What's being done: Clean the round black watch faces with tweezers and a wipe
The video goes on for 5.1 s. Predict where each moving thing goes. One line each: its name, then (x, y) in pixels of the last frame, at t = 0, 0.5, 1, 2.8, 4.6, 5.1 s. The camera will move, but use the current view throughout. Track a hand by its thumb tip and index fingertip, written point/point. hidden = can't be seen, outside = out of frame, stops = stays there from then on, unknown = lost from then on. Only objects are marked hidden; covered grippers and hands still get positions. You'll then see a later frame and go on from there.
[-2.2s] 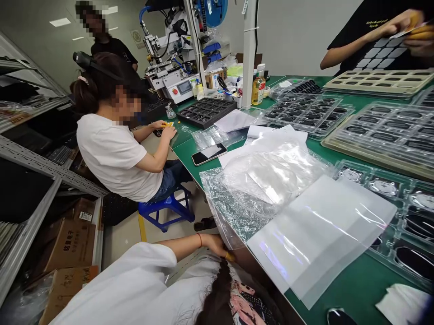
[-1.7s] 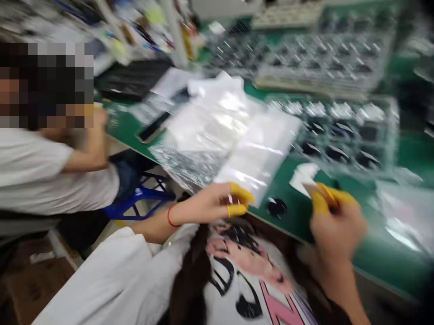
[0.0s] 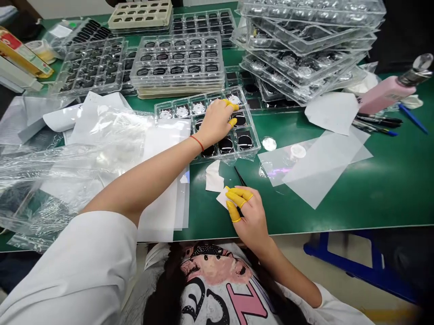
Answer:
round black watch face: (216, 105) (217, 104) (215, 124) (188, 211) (199, 220) (194, 221)
small white wipe: (214, 176) (214, 176) (214, 176) (214, 175) (199, 204) (195, 211)
left hand: (230, 121)/(235, 110) (213, 105)/(219, 99) (212, 126)/(221, 125) (198, 222)/(192, 196) (212, 241)/(212, 200) (209, 242)/(210, 201)
right hand: (230, 202)/(224, 195) (232, 202)/(225, 198) (239, 202)/(235, 194) (222, 176)/(224, 168) (213, 206)/(203, 198) unknown

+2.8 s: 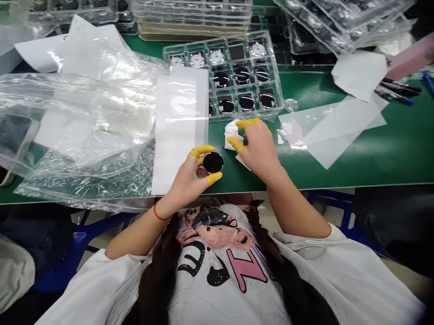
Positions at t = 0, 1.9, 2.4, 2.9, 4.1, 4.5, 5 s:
round black watch face: (213, 162) (218, 174) (214, 174) (213, 166) hidden (221, 219) (216, 228)
small white wipe: (232, 135) (223, 157) (220, 163) (217, 169) (215, 165) (233, 153) (237, 161)
left hand: (221, 175)/(213, 152) (235, 190)/(231, 158) (236, 189)/(230, 158) (224, 182)/(227, 157) unknown
right hand: (239, 136)/(241, 128) (232, 163)/(229, 149) unknown

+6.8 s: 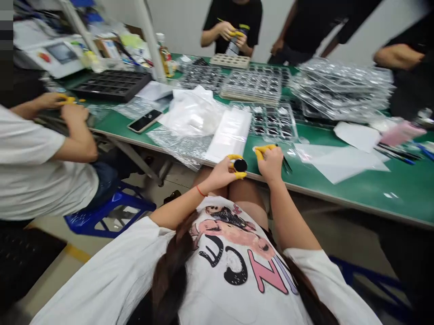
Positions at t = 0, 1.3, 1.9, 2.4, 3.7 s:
round black watch face: (240, 165) hidden (244, 154) (245, 152) (248, 161)
small white wipe: (258, 150) (273, 151) (264, 151) (255, 147) (268, 155)
right hand: (256, 152)/(254, 152) (272, 155)/(271, 153) (266, 151)/(269, 152) (252, 149)/(251, 149) (267, 155)/(264, 158)

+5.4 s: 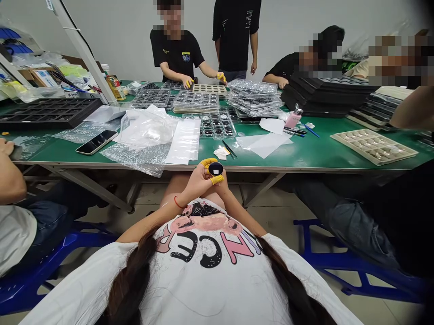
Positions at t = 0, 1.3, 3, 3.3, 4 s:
round black watch face: (216, 169) (215, 169) (216, 173) (217, 170) (208, 152)
left hand: (225, 179)/(216, 162) (223, 179)/(215, 163) (226, 184)/(217, 166) (225, 179)/(216, 164) (216, 156)/(208, 150)

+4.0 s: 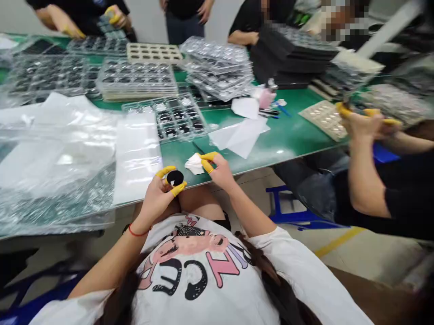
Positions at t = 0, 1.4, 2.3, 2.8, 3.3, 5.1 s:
round black watch face: (175, 178) (153, 190) (140, 167) (138, 166) (139, 165) (169, 177)
small white wipe: (195, 163) (180, 148) stops
black tweezers: (199, 150) (207, 156) (168, 147) (166, 148) (169, 130) (206, 144)
left hand: (188, 186)/(175, 170) (152, 195)/(151, 182) (140, 174)/(140, 160) (142, 174)/(138, 159) (145, 173)/(138, 157) (170, 187)/(174, 173)
right hand: (198, 163)/(197, 161) (213, 166)/(214, 163) (150, 154)/(158, 157) (147, 155)/(157, 158) (152, 144)/(153, 144) (205, 147)/(201, 144)

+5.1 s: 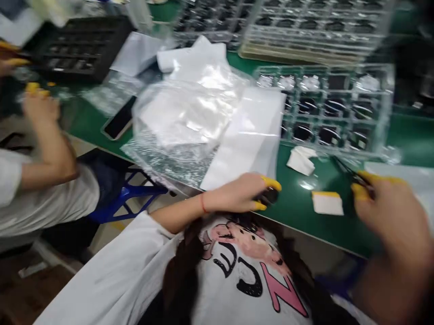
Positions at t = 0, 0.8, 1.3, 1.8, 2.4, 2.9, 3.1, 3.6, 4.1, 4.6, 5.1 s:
round black watch face: (269, 195) (278, 195) (276, 195) (277, 196) (275, 198) (273, 199) (272, 200) (276, 198) stops
small yellow-edged scraper card: (328, 203) (330, 207) (293, 199) (304, 187) (306, 196) (306, 192) (305, 196) (328, 196) (292, 185) (287, 189) (311, 185)
black tweezers: (353, 173) (357, 183) stops
left hand: (263, 207)/(281, 197) (268, 205)/(288, 171) (270, 204)/(284, 175) (269, 203)/(279, 176) (269, 206)/(278, 179) (263, 213)/(272, 194) (265, 214)/(273, 191) (252, 206)/(265, 201) (254, 211)/(272, 202) (258, 218)/(275, 203) (256, 217)/(277, 203)
right hand: (348, 178)/(338, 166) (317, 215)/(329, 201) (278, 200)/(276, 200) (296, 187)/(300, 191) (303, 197)/(301, 196) (307, 200)/(301, 198) (305, 200)/(300, 202) (316, 189)/(312, 186) (279, 188)/(276, 187) (278, 188)/(278, 192) (298, 186)/(296, 186)

